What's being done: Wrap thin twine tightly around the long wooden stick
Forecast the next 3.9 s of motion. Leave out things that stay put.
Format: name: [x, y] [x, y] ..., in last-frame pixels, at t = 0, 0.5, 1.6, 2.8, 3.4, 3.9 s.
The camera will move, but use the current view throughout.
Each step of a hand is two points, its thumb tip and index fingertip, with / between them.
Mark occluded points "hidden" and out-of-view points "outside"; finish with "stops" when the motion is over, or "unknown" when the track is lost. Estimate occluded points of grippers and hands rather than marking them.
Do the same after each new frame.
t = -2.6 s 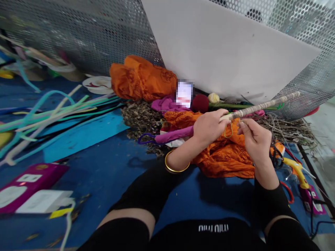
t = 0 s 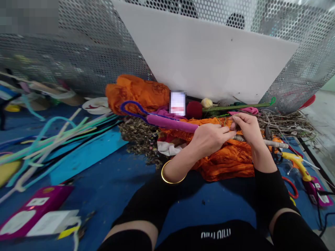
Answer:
long wooden stick with magenta-wrapped end: [217, 132] [203, 122] [210, 116] [220, 121] [221, 123] [218, 126]
thin twine: [232, 124] [231, 121] [222, 127] [224, 126] [224, 127] [224, 131]
left hand: [226, 134]/[232, 134] [212, 122]/[217, 121] [213, 119]/[218, 109] [222, 123]/[224, 119] [222, 123]/[225, 119] [222, 125]/[223, 122]
right hand: [232, 117]/[229, 121] [252, 111]/[253, 120] [223, 121]/[222, 115] [227, 129]/[224, 140] [226, 127]/[224, 138] [235, 121]/[231, 130]

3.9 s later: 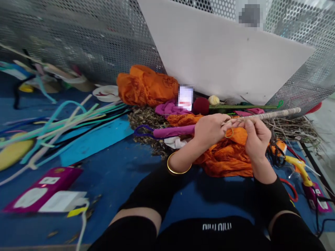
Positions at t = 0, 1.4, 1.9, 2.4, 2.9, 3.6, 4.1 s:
long wooden stick with magenta-wrapped end: [225, 124] [221, 129] [209, 117] [206, 117] [222, 113] [231, 121] [227, 124]
thin twine: [233, 129] [240, 125] [233, 126] [228, 129] [229, 127] [239, 127] [235, 126]
left hand: [229, 123]/[230, 121] [233, 130]/[234, 129] [215, 116]/[222, 117] [212, 120]/[213, 114] [225, 116]/[227, 107] [230, 122]/[232, 119] [229, 123]/[229, 125]
right hand: [246, 120]/[239, 129] [241, 112]/[238, 118] [261, 113]/[260, 122] [269, 112]/[269, 117] [226, 124]/[225, 131] [247, 119]/[242, 134] [241, 119]/[235, 126]

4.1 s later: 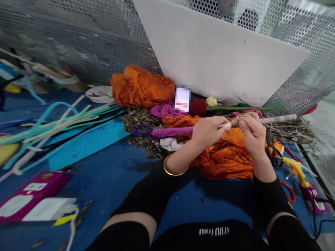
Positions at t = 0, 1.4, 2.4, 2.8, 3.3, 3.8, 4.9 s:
long wooden stick with magenta-wrapped end: [224, 126] [219, 129] [205, 115] [218, 114] [224, 121] [230, 122] [225, 128]
thin twine: [232, 128] [236, 125] [227, 128] [225, 127] [231, 128] [231, 130] [240, 126]
left hand: [227, 125]/[227, 126] [227, 130]/[232, 131] [210, 119]/[213, 110] [222, 117]/[223, 108] [229, 122]/[230, 117] [228, 125]/[232, 119] [227, 130]/[228, 132]
right hand: [238, 121]/[232, 128] [237, 119]/[233, 124] [260, 113]/[262, 119] [223, 124]/[222, 133] [244, 120]/[238, 133] [231, 133]/[226, 141] [246, 119]/[239, 125]

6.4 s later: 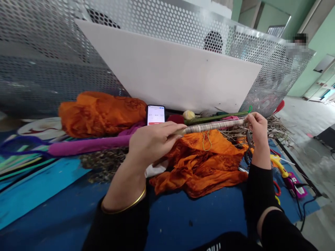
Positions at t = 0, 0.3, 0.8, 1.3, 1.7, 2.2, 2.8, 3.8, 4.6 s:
long wooden stick with magenta-wrapped end: [175, 132] [167, 136] [177, 131] [195, 128] [198, 129] [203, 132] [203, 134] [204, 140] [180, 130]
thin twine: [207, 139] [207, 142] [215, 137] [204, 142] [201, 141] [202, 142] [203, 144] [211, 132] [208, 135]
left hand: [177, 132]/[185, 128] [170, 136]/[178, 132] [183, 132]/[186, 124] [198, 131]/[202, 123] [200, 132]/[204, 126] [203, 134]/[204, 130] [204, 136]/[205, 133] [206, 140]/[209, 134] [185, 129]/[191, 123]
right hand: [247, 115]/[248, 121] [242, 130]/[247, 133] [239, 119]/[240, 118] [199, 137]/[203, 141] [213, 143]/[208, 151] [204, 146]/[203, 156] [217, 134]/[210, 138] [214, 128]/[208, 131] [238, 127]/[239, 132]

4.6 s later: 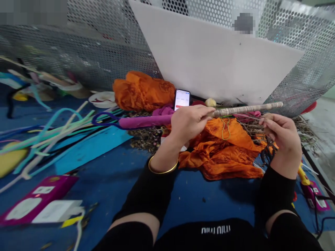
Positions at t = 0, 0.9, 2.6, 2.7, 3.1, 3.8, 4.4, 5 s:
long wooden stick with magenta-wrapped end: [204, 115] [188, 109] [199, 140] [198, 139] [196, 134] [188, 128] [187, 127] [184, 125]
thin twine: [230, 124] [227, 119] hidden hidden hidden [237, 172] [227, 155] [234, 170]
left hand: [209, 115]/[215, 110] [193, 111]/[195, 105] [199, 144]/[202, 131] [199, 143]/[202, 131] [195, 138]/[198, 126] [188, 130]/[190, 120] [187, 131]/[189, 123] [183, 129]/[185, 119]
right hand: [264, 120]/[263, 126] [265, 111]/[266, 116] unknown

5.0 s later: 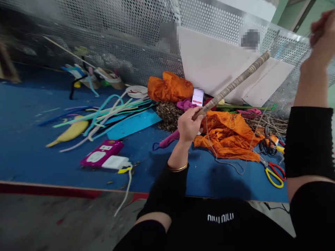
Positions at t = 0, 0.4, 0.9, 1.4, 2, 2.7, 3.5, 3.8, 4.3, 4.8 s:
long wooden stick with magenta-wrapped end: [202, 113] [201, 112] [231, 109] [228, 107] [233, 113] [233, 118] [233, 121] [233, 122] [233, 123] [215, 109]
thin twine: [236, 153] [235, 144] [243, 147] [237, 139] [240, 143] [245, 142] [246, 142] [247, 142] [247, 143] [244, 129]
left hand: [201, 115]/[202, 109] [202, 114]/[203, 107] [231, 112]/[235, 105] [230, 110]/[232, 104] [234, 116]/[235, 112] [234, 118]/[234, 117] [238, 122]/[238, 122] [237, 123]/[238, 122] [242, 123]/[243, 123] [222, 110]/[225, 107]
right hand: [330, 19]/[319, 21] [273, 108]/[269, 111] [260, 115]/[258, 111] [237, 118]/[233, 123] [250, 118]/[245, 129] [255, 118]/[249, 124] [258, 113]/[249, 118] [256, 111]/[249, 117] [254, 110]/[249, 117] [278, 112]/[273, 117]

